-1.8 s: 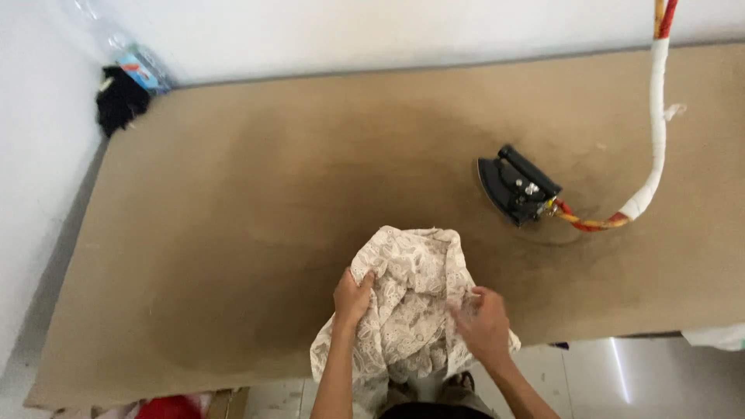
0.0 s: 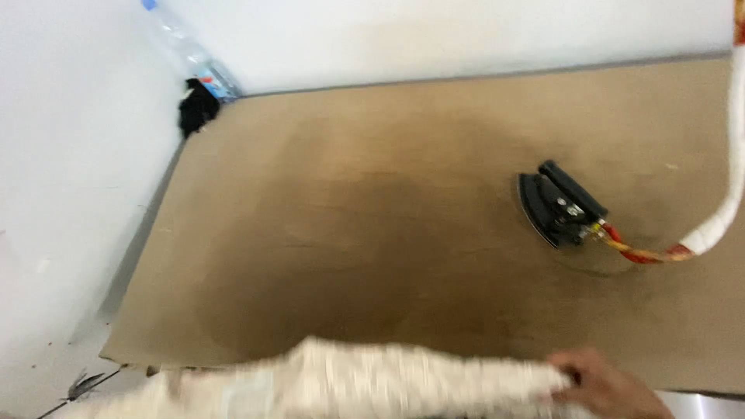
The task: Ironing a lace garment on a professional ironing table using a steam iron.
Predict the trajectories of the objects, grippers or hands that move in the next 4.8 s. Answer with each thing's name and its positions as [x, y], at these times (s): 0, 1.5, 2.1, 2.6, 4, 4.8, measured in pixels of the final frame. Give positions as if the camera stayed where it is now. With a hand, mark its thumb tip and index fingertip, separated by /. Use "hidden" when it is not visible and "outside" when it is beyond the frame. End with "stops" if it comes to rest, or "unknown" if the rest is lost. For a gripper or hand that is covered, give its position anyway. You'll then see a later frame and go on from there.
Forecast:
cream lace garment: [338, 382] [349, 279] [330, 294] [325, 306] stops
black steam iron: [559, 206] [559, 206] [559, 206] [559, 206] [543, 229] [426, 290]
right hand: [532, 386]/[560, 379] [568, 283]/[581, 287] [512, 283]/[532, 261] [519, 292]/[541, 268] [547, 224]/[561, 220] [398, 295]/[418, 282]

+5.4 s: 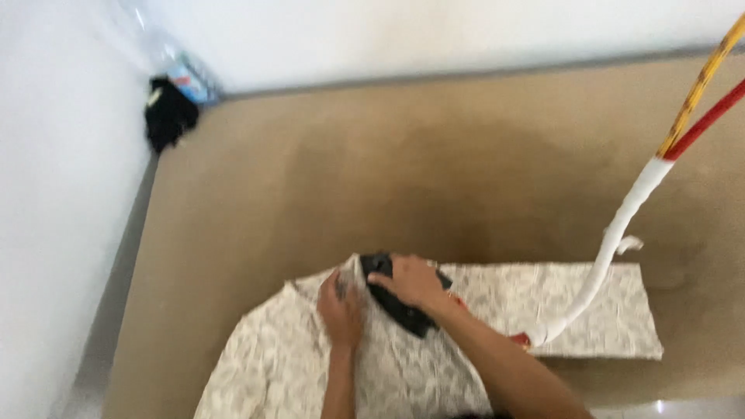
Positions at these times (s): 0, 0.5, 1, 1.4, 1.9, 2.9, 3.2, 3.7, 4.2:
cream lace garment: [372, 349] [380, 340] [454, 315] [524, 312] [515, 344] [636, 385] [568, 301] [568, 289] [572, 301]
black steam iron: [403, 293] [477, 329] [628, 279] [643, 218] [643, 218] [643, 218] [643, 218] [643, 218] [628, 224]
left hand: [349, 282]/[341, 273] [281, 320]/[261, 320] [431, 323]/[415, 322] [506, 330]/[496, 325] [481, 354]/[473, 352] [381, 401]/[371, 387] [311, 264]/[299, 268] [303, 318]/[297, 339] [318, 354]/[289, 380]
right hand: [372, 273]/[394, 263] [456, 310]/[472, 302] [613, 250]/[653, 273] [577, 222]/[592, 199] [616, 360]/[636, 332] outside [587, 218]/[581, 217] [530, 218]/[539, 220] [646, 203]/[641, 210]

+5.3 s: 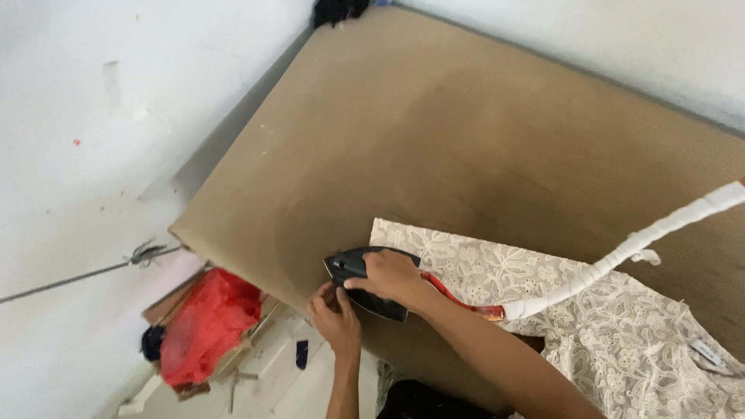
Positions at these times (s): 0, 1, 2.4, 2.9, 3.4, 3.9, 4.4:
cream lace garment: [605, 338] [605, 338] [664, 401] [514, 382] [521, 296] [470, 284] [465, 276]
black steam iron: [372, 280] [510, 235] [611, 195] stops
left hand: [338, 290]/[330, 285] [428, 264]/[420, 247] [568, 290]/[569, 285] [330, 285]/[329, 283] [326, 176]/[322, 187] [317, 237]/[303, 231] [359, 261]/[342, 248]
right hand: [344, 284]/[372, 273] [536, 237]/[554, 224] outside outside outside outside [550, 390]/[571, 393]

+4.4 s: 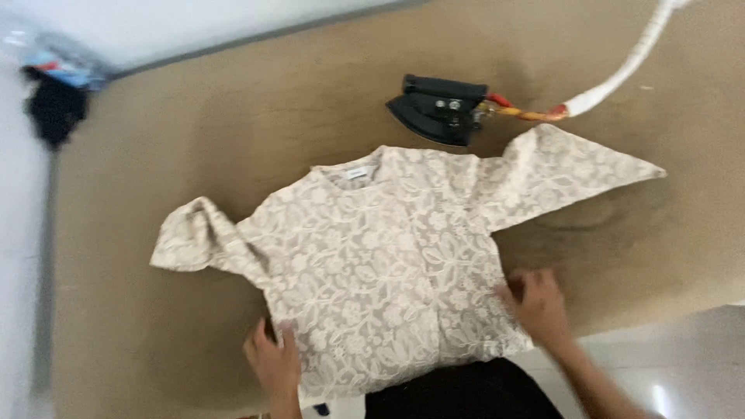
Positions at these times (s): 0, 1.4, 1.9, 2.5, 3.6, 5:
cream lace garment: [384, 268] [392, 263] [392, 263] [392, 263] [392, 263] [395, 255]
black steam iron: [439, 111] [462, 117] [423, 211] [455, 272] [438, 310] [662, 284]
left hand: [284, 322]/[260, 319] [393, 239]/[365, 215] [382, 229]/[364, 205] [368, 214]/[359, 195] [323, 338]/[321, 313] [200, 223]/[209, 251]
right hand: [506, 292]/[522, 280] [435, 92]/[457, 103] [384, 188]/[412, 184] [413, 276]/[440, 265] [382, 329]/[408, 308] [574, 136]/[570, 163]

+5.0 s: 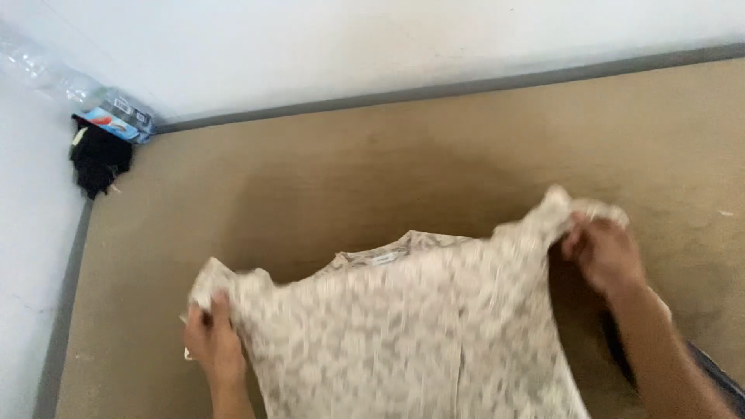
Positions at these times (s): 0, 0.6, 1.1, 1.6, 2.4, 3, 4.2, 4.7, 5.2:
cream lace garment: [407, 332] [459, 168] [442, 245] [450, 283] [485, 306] [467, 298] stops
black steam iron: [652, 355] [652, 355] [652, 355] [652, 355] [652, 355] [612, 293] [501, 252] [498, 274] [539, 371]
left hand: [218, 292]/[223, 320] [364, 141]/[329, 122] unknown
right hand: [576, 213]/[575, 239] [565, 129]/[570, 135] [600, 325]/[621, 314] [634, 414]/[643, 396] [711, 417]/outside [663, 277]/[650, 262] [506, 239]/[519, 225] [499, 273]/[519, 269] [562, 397]/[566, 378]

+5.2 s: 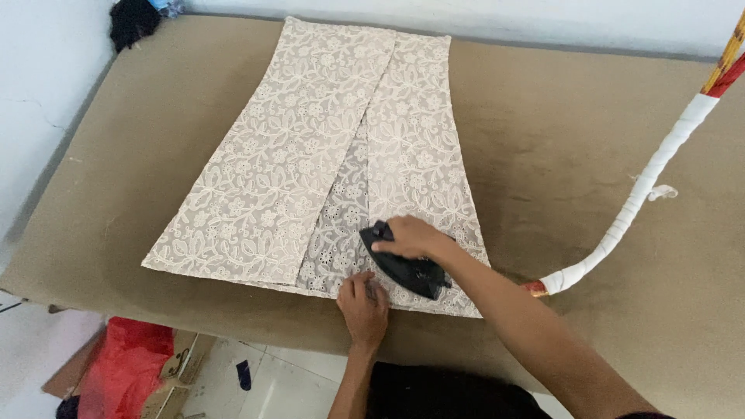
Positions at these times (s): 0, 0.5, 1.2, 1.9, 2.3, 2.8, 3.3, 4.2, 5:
cream lace garment: [343, 169] [343, 169] [345, 173] [326, 167] [326, 167] [326, 167] [343, 187] [320, 144] [325, 179]
black steam iron: [404, 261] [410, 302] [326, 264] [327, 300] [338, 142] [286, 247] [222, 282] [256, 104] [173, 250]
left hand: [375, 287]/[374, 276] [328, 293]/[326, 286] [262, 273]/[261, 265] [294, 278]/[303, 260] [291, 289]/[299, 272] [245, 268]/[254, 261] [229, 194]/[229, 193] [207, 204]/[214, 214] [150, 262]/[158, 280]
right hand: [373, 249]/[391, 245] [374, 309]/[391, 282] [291, 233]/[318, 236] [316, 274]/[345, 274] [333, 117]/[347, 140] [273, 223]/[296, 234] [219, 262]/[244, 267] [250, 83]/[265, 96] [136, 232]/[168, 235]

